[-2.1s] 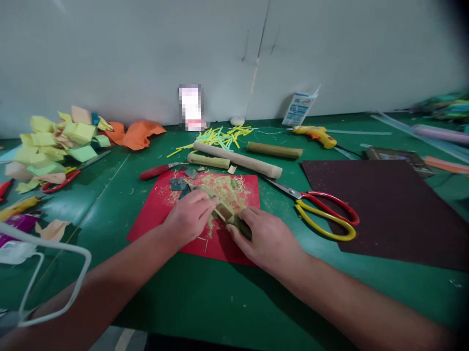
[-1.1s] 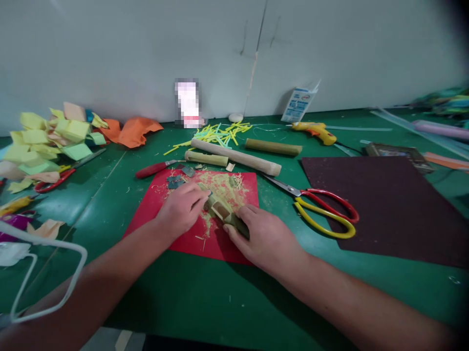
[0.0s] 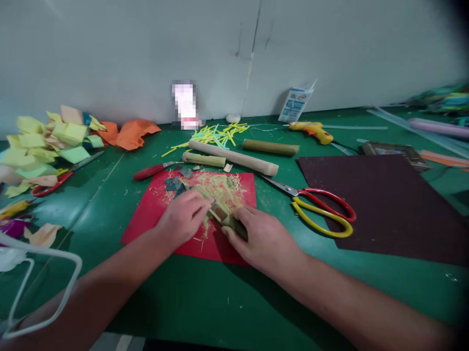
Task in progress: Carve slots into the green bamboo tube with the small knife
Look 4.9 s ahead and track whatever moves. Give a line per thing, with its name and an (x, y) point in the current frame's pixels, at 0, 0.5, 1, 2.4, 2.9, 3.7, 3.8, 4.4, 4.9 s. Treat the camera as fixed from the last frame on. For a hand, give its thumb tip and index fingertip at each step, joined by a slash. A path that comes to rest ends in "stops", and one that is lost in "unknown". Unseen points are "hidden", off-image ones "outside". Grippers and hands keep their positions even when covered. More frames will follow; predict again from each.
small dark teal sandpaper piece: (213, 202) (208, 197) (206, 195) (200, 187) (201, 188) (212, 201) (204, 192) (209, 199) (197, 185)
left hand: (208, 203)/(214, 201) (206, 200)/(210, 200) (206, 199)/(210, 200) (202, 195)/(207, 194) (200, 195)/(204, 193) (205, 198)/(211, 197) (204, 197)/(210, 197) (206, 199)/(208, 202) (194, 184)/(197, 185)

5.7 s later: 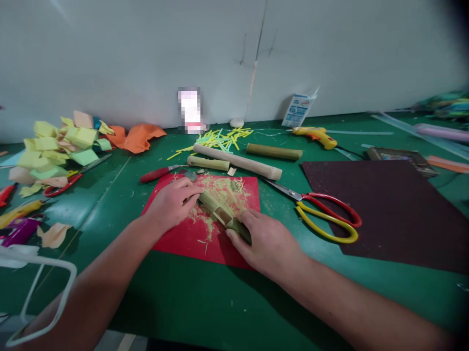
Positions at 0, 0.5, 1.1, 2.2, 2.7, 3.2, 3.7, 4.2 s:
left hand: (198, 195)/(207, 190) (198, 191)/(203, 188) (200, 195)/(204, 197) (197, 195)/(201, 192) (200, 196)/(205, 197) (202, 198)/(207, 200) stops

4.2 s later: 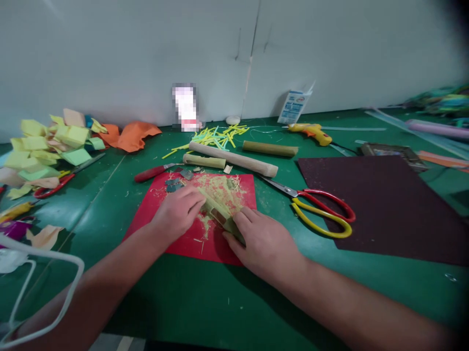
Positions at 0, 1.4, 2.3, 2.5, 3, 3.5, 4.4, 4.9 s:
left hand: (200, 195)/(205, 197) (209, 206)/(213, 208) (213, 207)/(218, 209) (212, 205)/(216, 208) (211, 205)/(215, 209) (207, 200)/(210, 202) (188, 178)/(190, 183) (189, 178)/(193, 186)

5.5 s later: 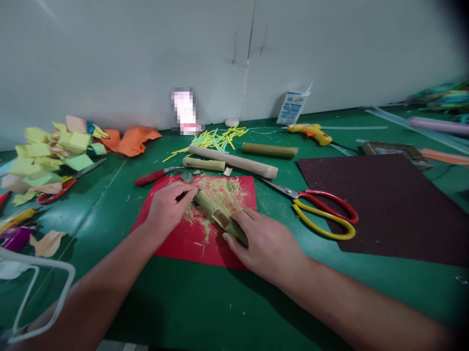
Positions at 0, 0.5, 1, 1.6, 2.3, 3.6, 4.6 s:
small dark teal sandpaper piece: (197, 189) (195, 185) (204, 194) (207, 198) (201, 191) (206, 196) (215, 205)
left hand: (196, 191)/(200, 189) (193, 188)/(196, 186) (202, 200)/(206, 200) (203, 200)/(207, 201) (203, 200)/(207, 201) (201, 201)/(205, 200) (213, 212)/(217, 213)

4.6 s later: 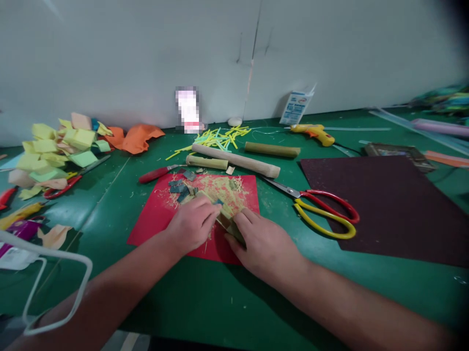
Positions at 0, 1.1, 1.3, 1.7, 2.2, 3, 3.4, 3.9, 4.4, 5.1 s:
small dark teal sandpaper piece: (218, 203) (215, 197) (223, 204) (222, 204) (218, 201) (212, 193) (217, 199) (221, 203) (221, 202) (206, 188)
left hand: (216, 209)/(220, 211) (215, 208)/(220, 209) (217, 210)/(224, 209) (215, 208)/(221, 205) (214, 206)/(217, 206) (214, 205)/(218, 206) (215, 207)/(220, 206) (215, 209)/(222, 206) (212, 202)/(216, 201) (209, 200)/(213, 200)

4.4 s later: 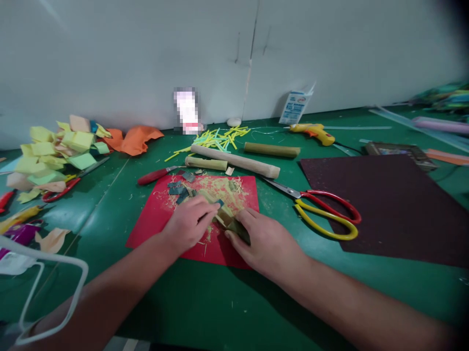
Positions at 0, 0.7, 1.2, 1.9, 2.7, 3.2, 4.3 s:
small dark teal sandpaper piece: (220, 203) (205, 190) (210, 194) (205, 189) (206, 188) (203, 185) (215, 197)

